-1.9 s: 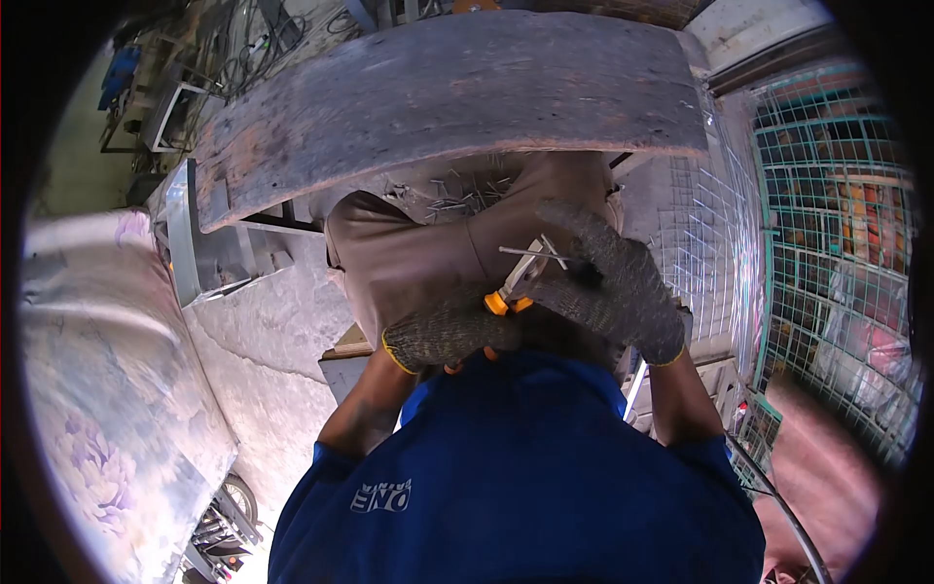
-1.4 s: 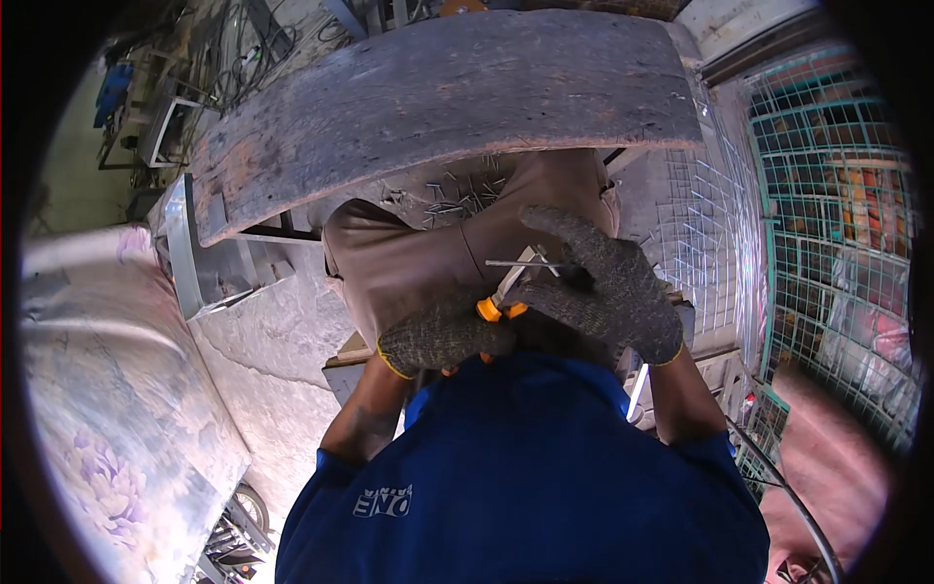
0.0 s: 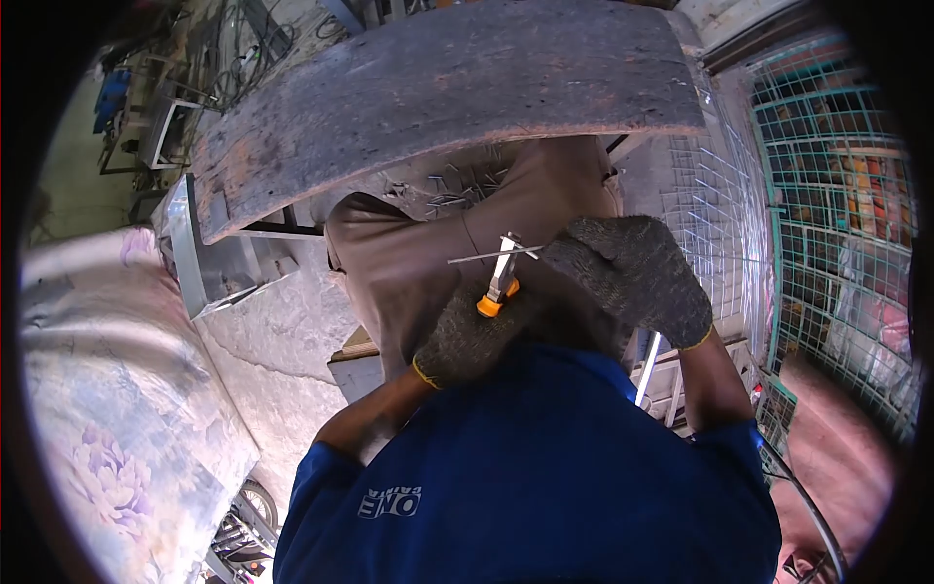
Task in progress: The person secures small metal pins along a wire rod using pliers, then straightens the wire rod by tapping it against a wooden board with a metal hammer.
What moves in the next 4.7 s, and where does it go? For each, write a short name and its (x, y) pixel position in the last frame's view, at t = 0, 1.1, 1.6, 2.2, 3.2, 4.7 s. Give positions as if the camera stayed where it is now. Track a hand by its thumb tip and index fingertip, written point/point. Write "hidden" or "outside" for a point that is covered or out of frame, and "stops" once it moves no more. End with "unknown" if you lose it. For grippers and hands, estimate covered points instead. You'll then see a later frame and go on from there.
pliers with orange and black handles: (496, 293) (509, 307) (446, 253) (498, 290) (512, 296) (495, 301)
thin metal wire rod: (518, 251) (522, 247) (524, 237) (548, 253) (520, 249) (509, 274)
left hand: (529, 324)/(525, 302) (528, 330)/(533, 320) (474, 279)/(478, 260) (491, 312)/(503, 295) (496, 319)/(516, 315) (497, 334)/(503, 302)
right hand: (578, 273)/(570, 235) (581, 268)/(555, 243) (575, 270)/(565, 233) (539, 277)/(554, 194) (535, 291)/(548, 193) (582, 286)/(586, 256)

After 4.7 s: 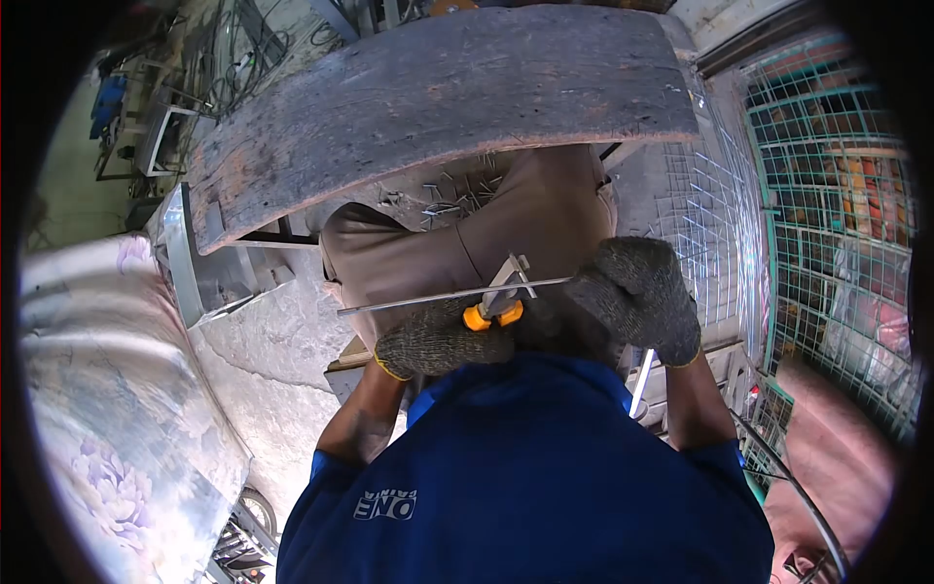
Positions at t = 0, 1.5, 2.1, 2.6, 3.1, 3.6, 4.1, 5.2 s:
pliers with orange and black handles: (490, 312) (487, 318) (489, 318) (491, 311) (471, 267) (356, 202) (298, 126) (276, 144)
thin metal wire rod: (504, 288) (490, 336) (478, 348) (465, 332) (510, 344) (508, 306) (435, 313) (501, 137)
left hand: (492, 346)/(498, 313) (471, 320)/(484, 301) (483, 317)/(498, 290) (520, 328)/(521, 298) (478, 289)/(488, 272) (378, 208)/(379, 192) (300, 156)/(278, 140) (474, 204)/(478, 193)
right hand: (576, 299)/(580, 269) (551, 353)/(543, 276) (530, 330)/(533, 272) (520, 322)/(552, 286) (527, 314)/(561, 289) (537, 295)/(549, 281) (467, 268)/(477, 246) (411, 346)/(406, 333)

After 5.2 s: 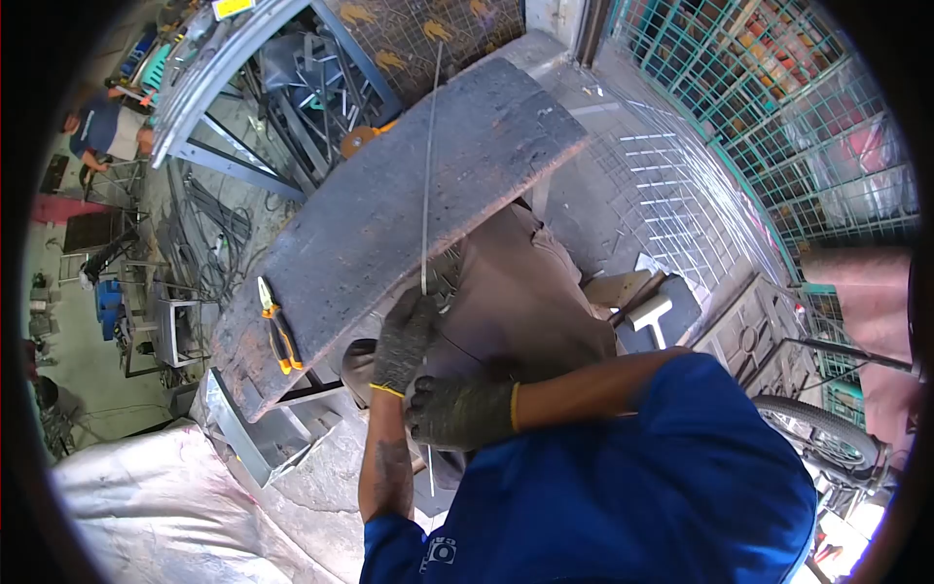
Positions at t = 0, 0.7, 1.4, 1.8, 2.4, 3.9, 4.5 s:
thin metal wire rod: (425, 248) (396, 293) (396, 287) (405, 309) (406, 316) (414, 316) (413, 319)
shiny metal hammer: (654, 323) (651, 322) (641, 314) (521, 235) (370, 172) (408, 166) (382, 179)
left hand: (432, 310)/(433, 298) (390, 399)/(398, 398) (389, 413)/(395, 408) (402, 444)/(410, 442) (404, 452)/(413, 450) (423, 465)/(424, 460) (422, 464)/(423, 459)
right hand: (432, 437)/(425, 429) (648, 351)/(664, 323) (645, 308)/(643, 324) (537, 242)/(553, 259) (405, 181)/(409, 165) (426, 165)/(440, 159) (401, 172)/(423, 168)

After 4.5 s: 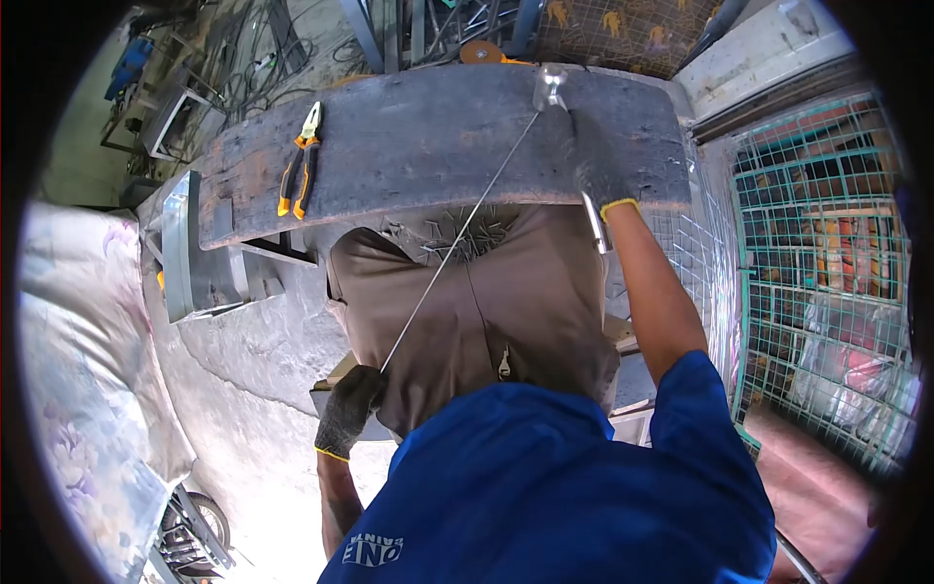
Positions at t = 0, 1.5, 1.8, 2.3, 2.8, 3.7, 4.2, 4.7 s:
thin metal wire rod: (454, 244) (449, 254) (455, 246) (490, 239) (496, 243) (475, 241) (467, 252) (464, 258)
shiny metal hammer: (556, 108) (543, 138) (543, 144) (604, 142) (606, 142) (600, 141) (577, 130) (567, 142)
left hand: (376, 390)/(380, 386) (378, 398)/(384, 388) (384, 396)/(389, 384) (441, 339)/(457, 329) (464, 324)/(482, 326) (410, 376)/(413, 366) (388, 402)/(392, 394) (389, 403)/(393, 399)
right hand: (559, 114)/(566, 124) (549, 147)/(555, 153) (555, 157)/(550, 158) (598, 157)/(606, 155) (599, 155)/(601, 159) (595, 160)/(600, 160) (575, 149)/(582, 145) (566, 157)/(578, 158)

